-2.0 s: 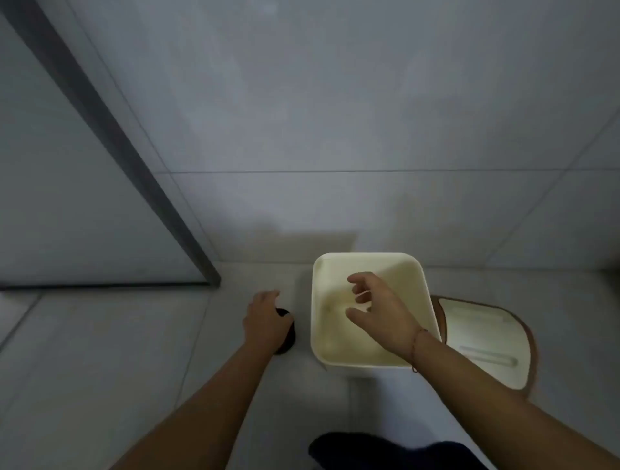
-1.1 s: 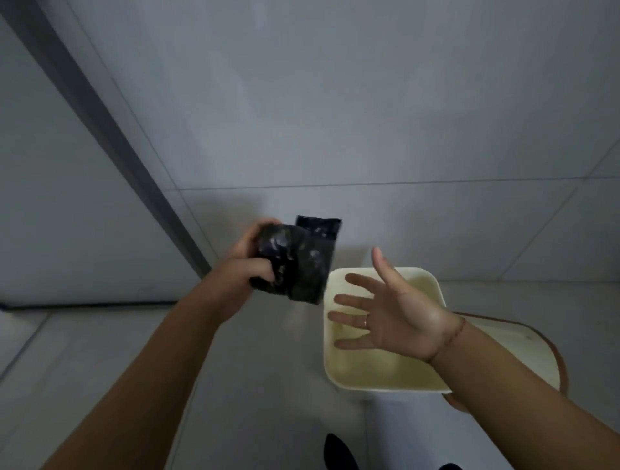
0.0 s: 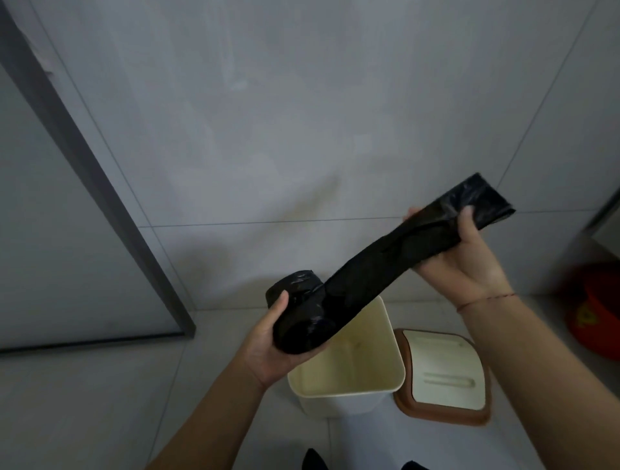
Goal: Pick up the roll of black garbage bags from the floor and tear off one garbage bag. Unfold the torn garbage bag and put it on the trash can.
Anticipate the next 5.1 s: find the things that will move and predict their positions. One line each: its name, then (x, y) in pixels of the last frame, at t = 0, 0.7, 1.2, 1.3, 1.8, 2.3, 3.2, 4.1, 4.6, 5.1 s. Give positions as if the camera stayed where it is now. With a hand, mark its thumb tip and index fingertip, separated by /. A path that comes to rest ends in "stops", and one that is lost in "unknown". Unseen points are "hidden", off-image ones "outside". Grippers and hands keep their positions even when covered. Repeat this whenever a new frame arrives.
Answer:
roll of black garbage bags: (298, 312) (303, 304) (316, 321) (316, 315) (316, 305) (316, 316) (302, 316) (327, 308) (274, 305) (263, 347)
single black garbage bag: (412, 242) (378, 272) (411, 275) (416, 275) (392, 294) (400, 284) (405, 362) (404, 375) (428, 386) (372, 347)
left hand: (294, 293)/(317, 296) (289, 287)/(318, 292) (307, 298)/(335, 306) (309, 294)/(339, 301) (300, 285)/(336, 296) (318, 303)/(329, 298) (298, 301)/(319, 298) (324, 290)/(331, 291) (272, 291)/(274, 289) (269, 360)/(261, 344)
right hand: (458, 204)/(412, 205) (409, 253)/(384, 253) (465, 239)/(424, 237) (442, 248)/(393, 251) (394, 276)/(378, 272) (418, 265)/(389, 267) (356, 301)/(363, 309) (375, 285)/(375, 292) (403, 279)/(400, 287) (328, 290)/(330, 296)

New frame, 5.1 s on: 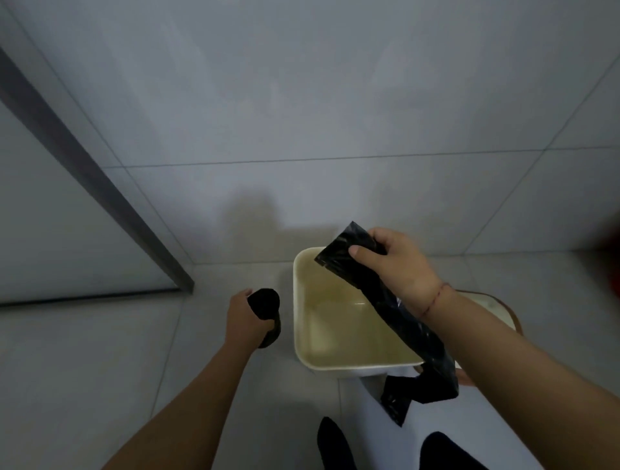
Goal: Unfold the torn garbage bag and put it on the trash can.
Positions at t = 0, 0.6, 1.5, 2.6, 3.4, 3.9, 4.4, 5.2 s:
roll of black garbage bags: (265, 312) (272, 334) hidden hidden hidden hidden hidden hidden
single black garbage bag: (402, 320) (391, 311) (428, 258) (399, 261) (425, 280) (426, 277) (401, 273) (397, 238)
left hand: (273, 322)/(264, 305) (289, 350)/(247, 311) (344, 339)/(338, 335) (385, 234)/(378, 219) (419, 237)/(400, 234) (425, 212)/(388, 201) (369, 186)/(385, 196) (339, 226)/(350, 276)
right hand: (346, 248)/(349, 255) (336, 247)/(340, 251) outside/(617, 56) (420, 213)/(437, 250) (425, 199)/(420, 196) (378, 220)/(387, 227) (411, 210)/(413, 243) (490, 163)/(485, 165)

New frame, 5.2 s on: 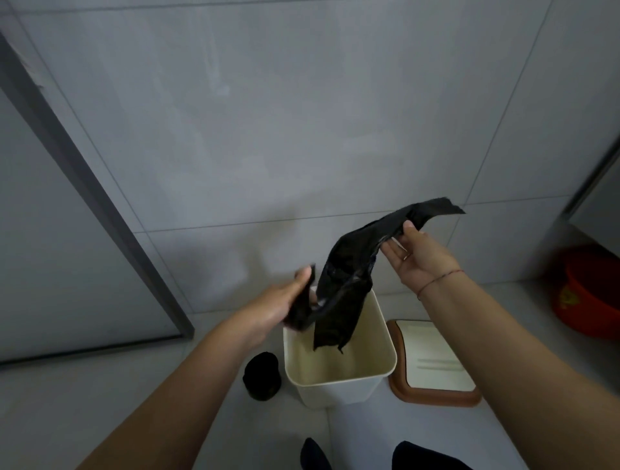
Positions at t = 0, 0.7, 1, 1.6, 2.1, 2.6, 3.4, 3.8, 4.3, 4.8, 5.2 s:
single black garbage bag: (349, 271) (341, 299) (334, 315) (336, 292) (349, 275) (342, 296) (342, 306) (335, 321) (343, 321) (342, 335) (348, 321)
left hand: (310, 266)/(320, 299) (360, 273)/(351, 280) (350, 249)/(355, 274) (339, 257)/(341, 272) (303, 261)/(314, 262) (275, 285)/(282, 287) (257, 303)/(270, 294) (266, 320)/(264, 311) (289, 326)/(275, 323) (307, 281)/(305, 283) (333, 295)/(322, 293)
right hand: (402, 221)/(398, 222) (359, 231)/(356, 237) (341, 269)/(334, 271) (358, 266)/(356, 269) (392, 266)/(374, 262) (412, 285)/(406, 279) (421, 297)/(408, 294) (399, 317)/(389, 307) (415, 291)/(416, 291) (379, 300)/(386, 289) (383, 288)/(383, 288)

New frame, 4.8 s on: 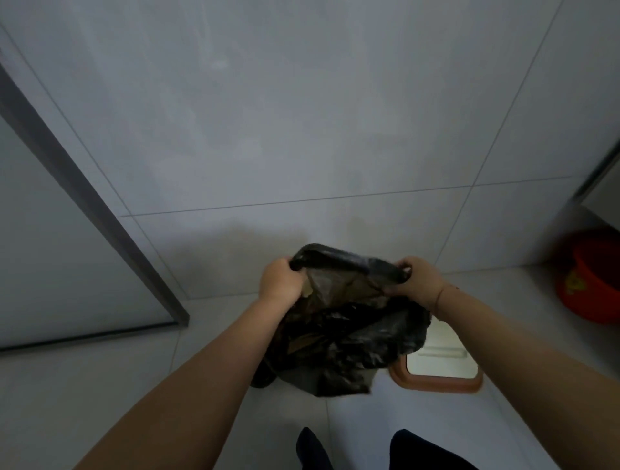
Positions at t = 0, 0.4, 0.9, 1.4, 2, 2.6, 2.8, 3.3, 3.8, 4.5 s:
single black garbage bag: (341, 325) (347, 310) (349, 320) (340, 320) (332, 322) (318, 315) (324, 318) (339, 317) (337, 326) (340, 322)
left hand: (304, 267)/(302, 269) (332, 283)/(320, 280) (282, 301)/(280, 303) (293, 273)/(291, 288) (285, 286)/(270, 278) (283, 296)/(263, 278) (283, 306)/(255, 289) (283, 280)/(297, 263) (276, 313)/(284, 313) (288, 408)/(289, 375)
right hand: (381, 288)/(388, 276) (385, 275)/(385, 275) (433, 292)/(427, 294) (377, 273)/(409, 267) (379, 308)/(392, 269) (329, 347)/(321, 317) (346, 311)/(341, 301) (385, 283)/(370, 270) (388, 307)/(380, 299) (398, 391)/(389, 368)

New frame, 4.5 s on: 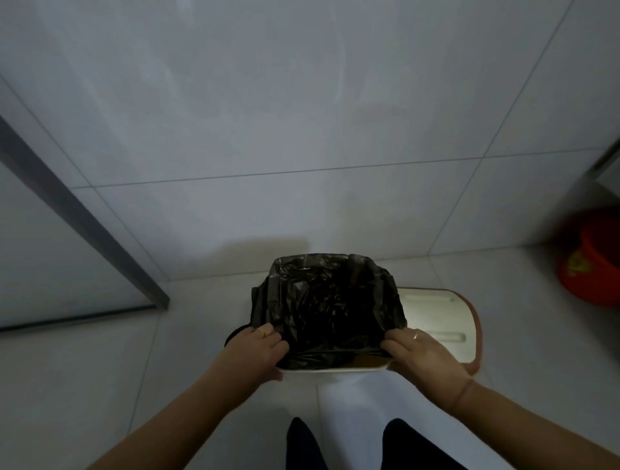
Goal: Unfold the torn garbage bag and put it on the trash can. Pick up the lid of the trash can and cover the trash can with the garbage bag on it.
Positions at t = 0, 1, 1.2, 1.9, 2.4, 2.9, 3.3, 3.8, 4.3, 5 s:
cream and brown trash can lid: (438, 327) (438, 327) (438, 327) (438, 327) (438, 327) (445, 323) (477, 265) (336, 293) (336, 300) (339, 299)
left hand: (274, 404)/(275, 368) (272, 392)/(286, 359) (263, 393)/(274, 358) (263, 300)/(259, 290) (459, 302)/(427, 288) (441, 334)/(403, 319) (455, 268)/(411, 246) (298, 267)/(277, 261) (287, 271)/(279, 274) (287, 278)/(284, 288)
right hand: (395, 384)/(387, 360) (396, 349)/(400, 353) (405, 354)/(404, 340) (405, 312)/(404, 314) (471, 305)/(479, 293) (467, 316)/(475, 316) (510, 250)/(521, 248) (375, 274)/(378, 263) (375, 277)/(385, 268) (392, 267)/(377, 276)

